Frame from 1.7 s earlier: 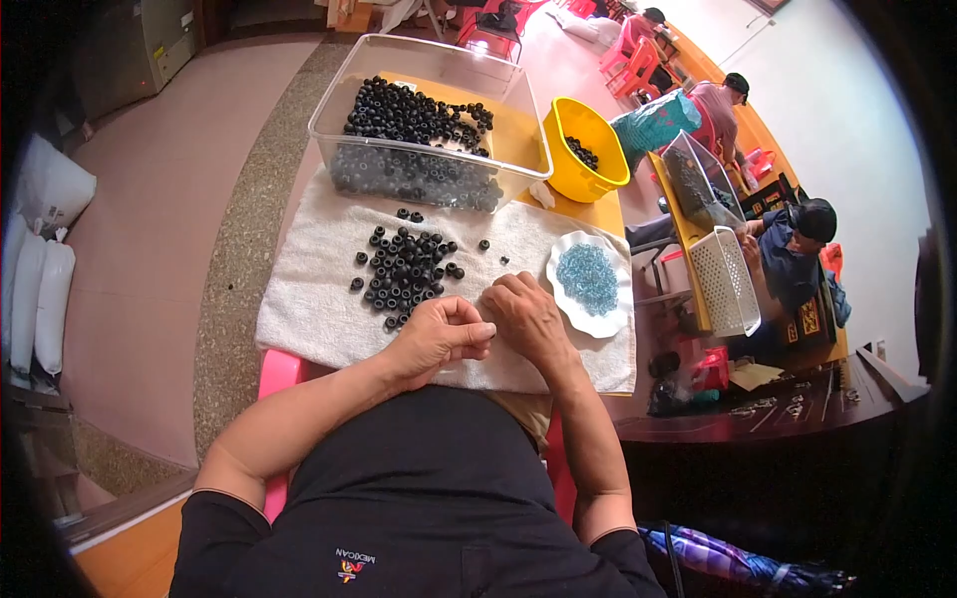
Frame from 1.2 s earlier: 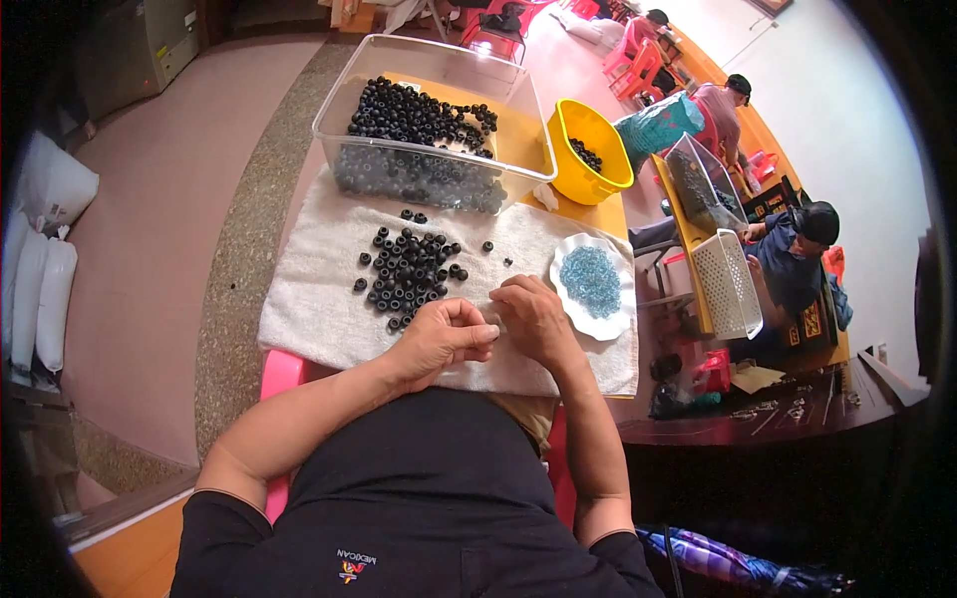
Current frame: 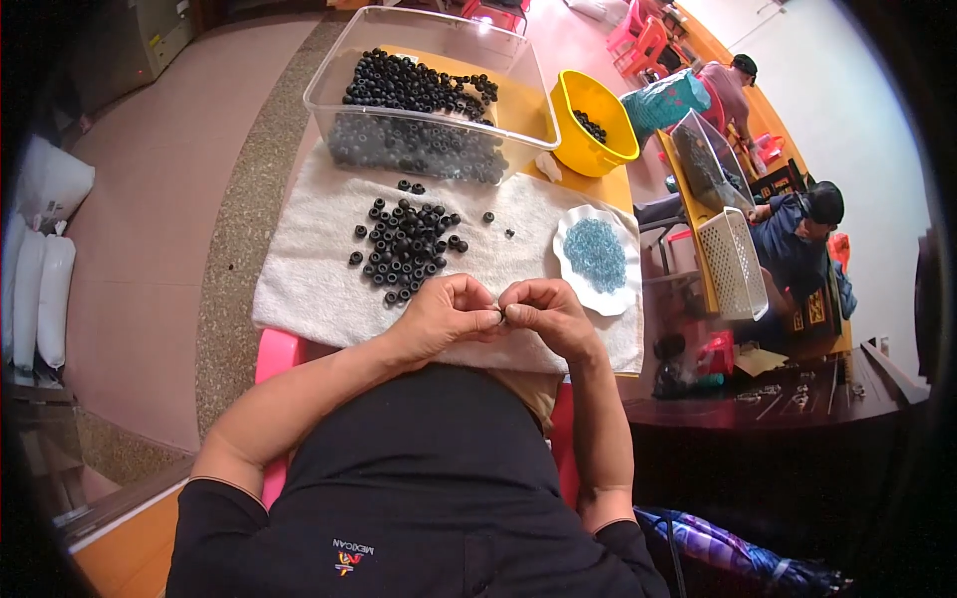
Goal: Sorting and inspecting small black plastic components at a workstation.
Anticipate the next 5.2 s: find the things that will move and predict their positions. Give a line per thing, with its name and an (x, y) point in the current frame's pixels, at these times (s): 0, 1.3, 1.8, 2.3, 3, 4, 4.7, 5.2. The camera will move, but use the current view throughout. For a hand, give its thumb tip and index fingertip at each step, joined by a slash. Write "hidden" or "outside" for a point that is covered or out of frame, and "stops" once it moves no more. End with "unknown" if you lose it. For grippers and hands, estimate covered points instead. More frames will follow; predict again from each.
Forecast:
black plastic bead: (501, 315) (500, 305) (496, 303) (527, 296) (571, 253) hidden hidden hidden
right hand: (510, 311)/(503, 310) (493, 321)/(507, 298) (490, 319)/(506, 297) (521, 304)/(533, 281) (569, 265)/(569, 249) (551, 236)/(552, 225) (515, 236)/(515, 224) (520, 250)/(513, 247)

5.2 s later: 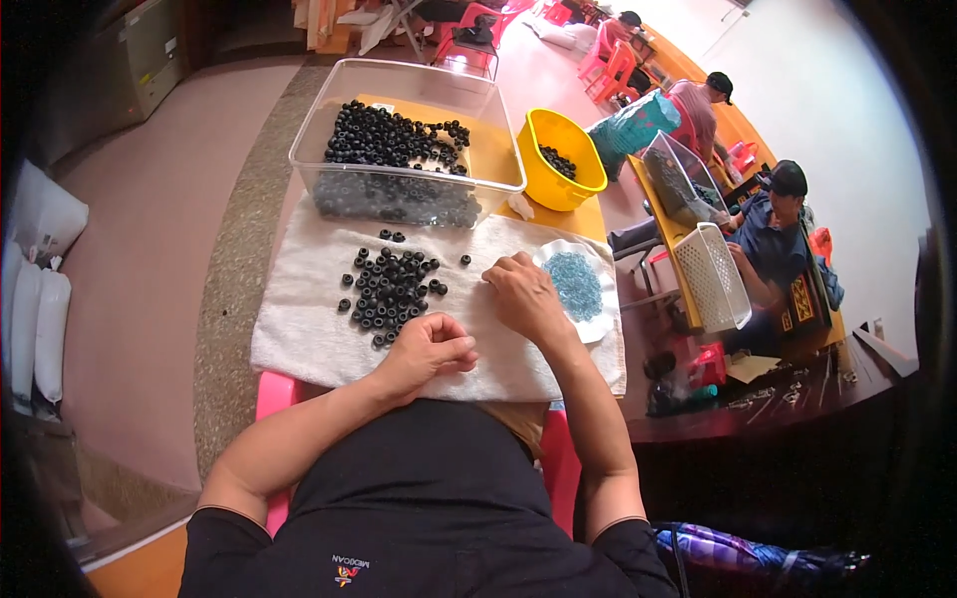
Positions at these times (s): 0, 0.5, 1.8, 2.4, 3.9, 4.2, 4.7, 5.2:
right hand: (498, 288)/(491, 285) (546, 295)/(543, 287) (551, 313)/(550, 304) (480, 353)/(482, 339) (480, 344)/(477, 340) stops

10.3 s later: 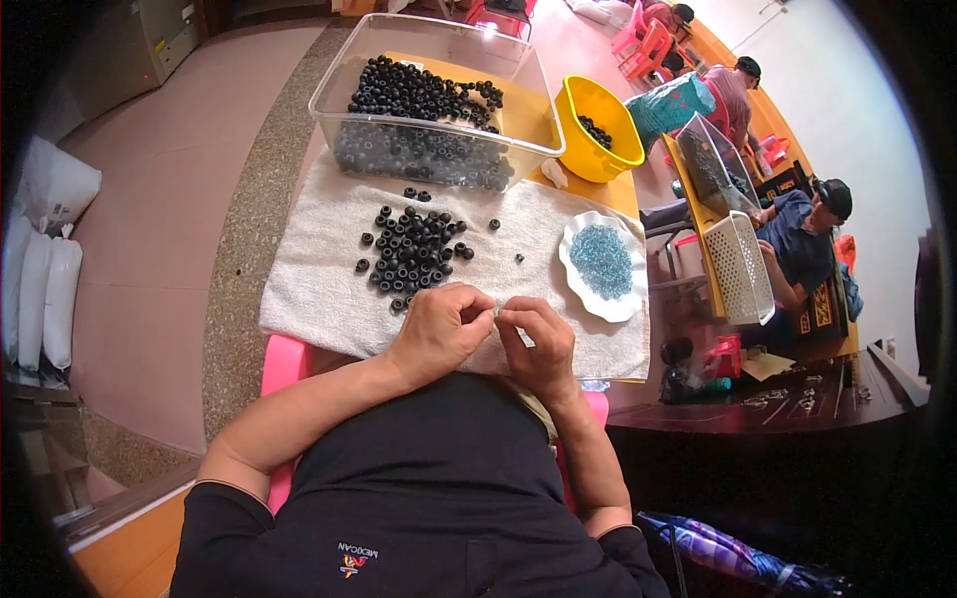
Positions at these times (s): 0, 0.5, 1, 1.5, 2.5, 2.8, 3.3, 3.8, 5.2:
small translucent blue ring: (495, 311) (517, 299) (518, 287) (519, 275) (506, 307) (515, 304) (527, 299) (538, 295) (538, 295)
left hand: (489, 312)/(487, 304) (487, 308)/(489, 304) (492, 280)/(492, 275) (491, 283)/(490, 279) (498, 305)/(498, 304) (495, 303)/(493, 298) (503, 317)/(500, 313) (499, 319)/(494, 319) (498, 305)/(499, 288)
right hand: (503, 322)/(507, 315) (522, 304)/(526, 295) (535, 295)/(539, 285) (524, 283)/(526, 272) (512, 314)/(508, 308) (542, 296)/(548, 287) (566, 299)/(568, 289) (559, 304)/(562, 291) (532, 308)/(534, 297)

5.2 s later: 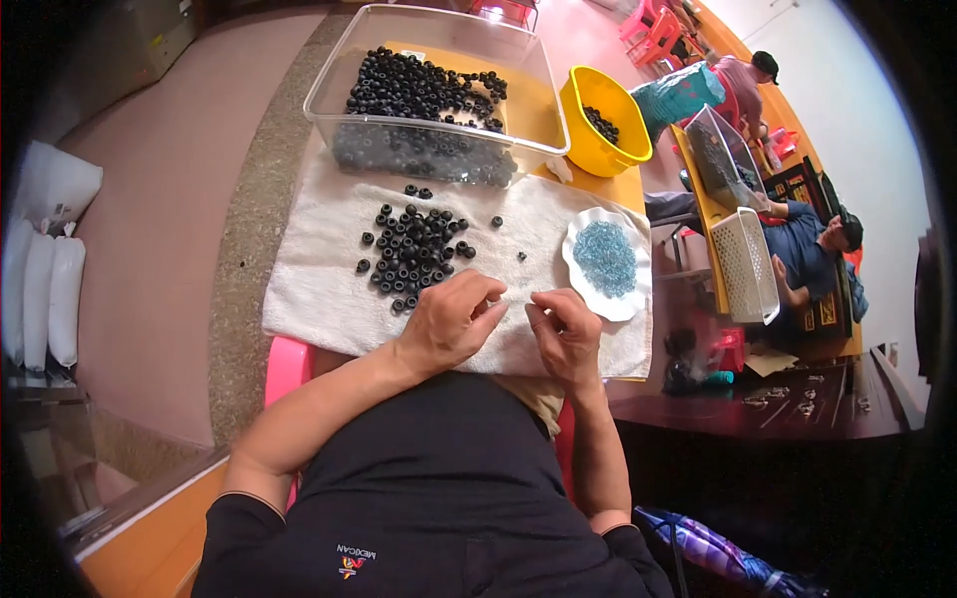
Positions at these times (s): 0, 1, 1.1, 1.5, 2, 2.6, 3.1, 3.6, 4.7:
small translucent blue ring: (540, 295) (540, 295) (540, 295) (540, 295) (540, 295) (524, 310) (508, 324) (501, 328) (505, 321)
black plastic bead: hidden (497, 257) (497, 264) (500, 296) (503, 339) (496, 316) (500, 331) (497, 338) (498, 323)
left hand: (499, 307)/(501, 290) (457, 285)/(448, 282) (456, 290)/(448, 281) (485, 320)/(484, 301) (498, 349)/(501, 339) (492, 323)/(493, 314) (493, 330)/(499, 325) (494, 330)/(495, 330) (491, 312)/(494, 313)
right hand: (533, 308)/(536, 297) (499, 269)/(498, 249) (497, 276)/(498, 256) (486, 324)/(490, 304) (507, 360)/(517, 342) (545, 300)/(544, 292) (513, 332)/(512, 327) (506, 341)/(503, 336) (522, 330)/(527, 314)

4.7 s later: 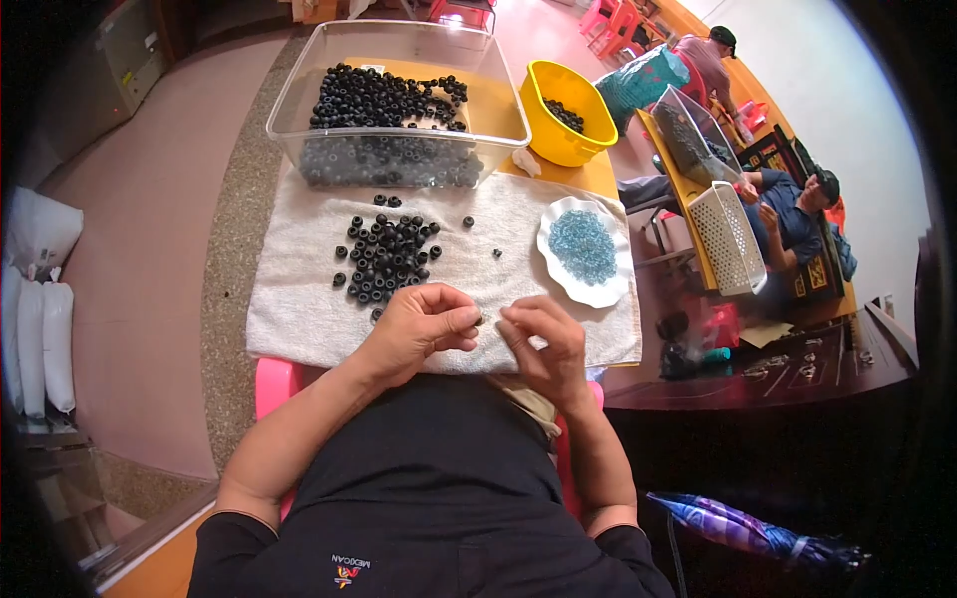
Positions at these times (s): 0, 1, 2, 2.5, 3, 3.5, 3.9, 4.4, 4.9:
black plastic bead: (478, 321) (482, 323) (475, 314) (473, 312) (477, 318) (476, 316) (476, 312) (471, 295) (472, 297)
small black plastic insert: (496, 253) hidden hidden (484, 297) (478, 310) (477, 310) (478, 307) (473, 293) (474, 294)
left hand: (471, 311)/(473, 311) (471, 318)/(479, 311) (468, 315)/(471, 307) (467, 311)/(471, 304) (469, 316)/(476, 307) (471, 316)/(469, 311) (473, 316)/(468, 312) (462, 298)/(457, 294) (463, 301)/(460, 294)
right hand: (504, 326)/(507, 309) (487, 250)/(488, 239) (502, 255)/(497, 249) (489, 303)/(487, 299) (485, 316)/(479, 312) (484, 315)/(481, 313) (482, 318)/(482, 315) (471, 315)/(474, 287) (469, 312)/(474, 285)

